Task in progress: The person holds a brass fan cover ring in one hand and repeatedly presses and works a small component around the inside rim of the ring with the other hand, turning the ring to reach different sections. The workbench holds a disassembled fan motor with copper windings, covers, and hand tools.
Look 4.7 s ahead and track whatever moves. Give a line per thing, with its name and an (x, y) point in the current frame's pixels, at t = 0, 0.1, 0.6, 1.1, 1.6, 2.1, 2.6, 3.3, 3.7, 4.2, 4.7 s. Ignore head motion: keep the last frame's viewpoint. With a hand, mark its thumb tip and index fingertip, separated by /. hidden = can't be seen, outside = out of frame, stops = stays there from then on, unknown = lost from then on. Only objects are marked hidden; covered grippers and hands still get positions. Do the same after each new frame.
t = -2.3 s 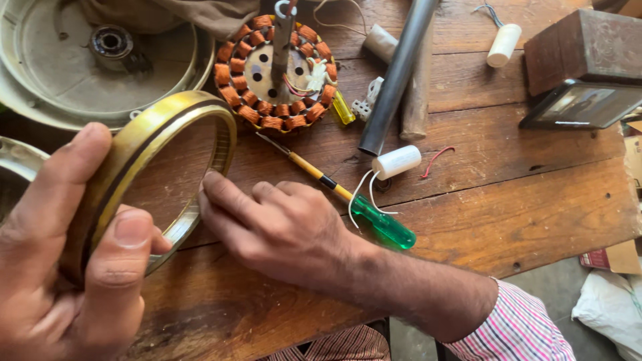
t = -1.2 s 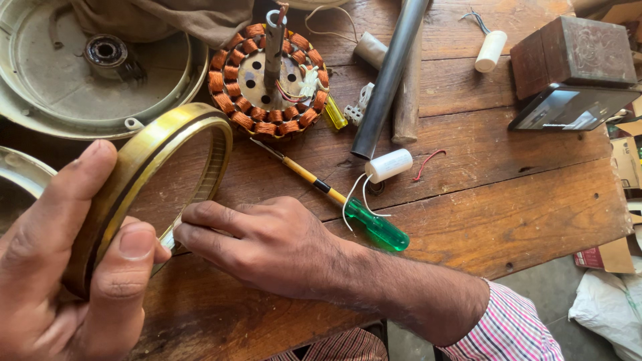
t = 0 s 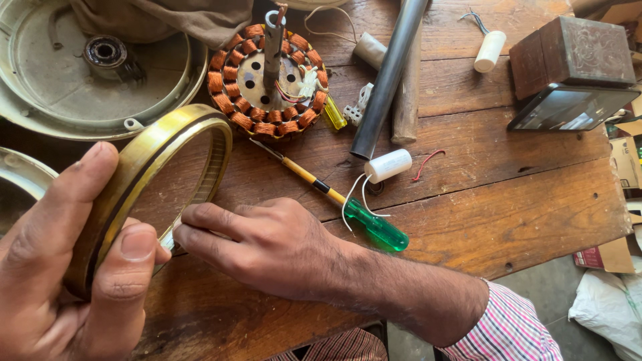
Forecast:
brass-colored metal ring: (150, 197) (151, 196) (150, 195) (169, 187) (173, 188) (143, 184) (132, 186) (148, 172) (126, 174) (111, 200) (146, 173)
small beige sandpaper piece: hidden hidden hidden hidden hidden hidden (174, 229) (161, 237) (153, 242) (208, 193) hidden
left hand: (136, 232)/(92, 156) (135, 233)/(93, 156) (136, 235)/(93, 158) (160, 220)/(116, 155) (179, 217)/(133, 146) (158, 210)/(85, 117) (102, 223)/(73, 173) (162, 181)/(116, 111) (94, 191)/(65, 129) (96, 191)/(94, 134) (154, 157)/(148, 93)
right hand: (217, 254)/(184, 231) (217, 254)/(184, 233) (232, 225)/(213, 203) (242, 217)/(220, 193) (248, 223)/(226, 205) (183, 274)/(173, 249) (208, 255)/(179, 236) (227, 234)/(193, 212) (210, 249)/(175, 234) (210, 197)/(184, 178) (224, 186)/(213, 164)

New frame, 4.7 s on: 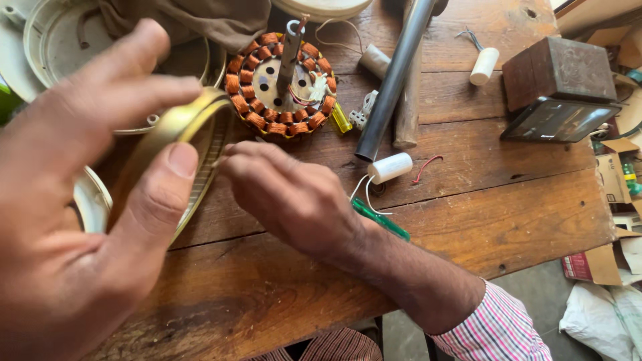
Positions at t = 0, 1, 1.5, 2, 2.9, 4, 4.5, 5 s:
left hand: (183, 146)/(181, 88) (171, 192)/(175, 122) (174, 190)/(176, 124) (165, 187)/(171, 122) (154, 187)/(158, 129) (154, 192)/(157, 134) stops
right hand: (235, 182)/(226, 160) (244, 182)/(229, 158) (236, 188)/(225, 161) (243, 221)/(217, 200) (232, 224)/(197, 189) (222, 225)/(187, 194) stops

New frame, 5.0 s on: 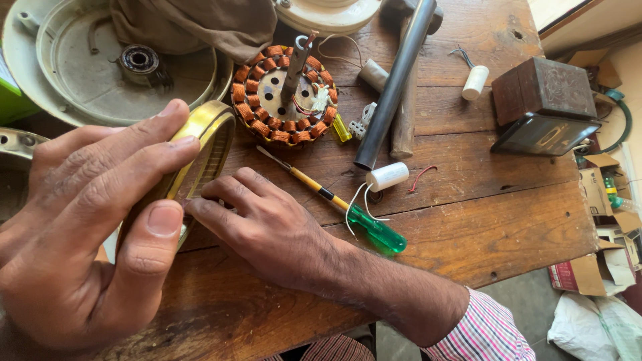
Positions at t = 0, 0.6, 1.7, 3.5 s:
right hand: (220, 230)/(189, 198) (220, 231)/(190, 199) (222, 225)/(200, 191) (215, 245)/(182, 216)

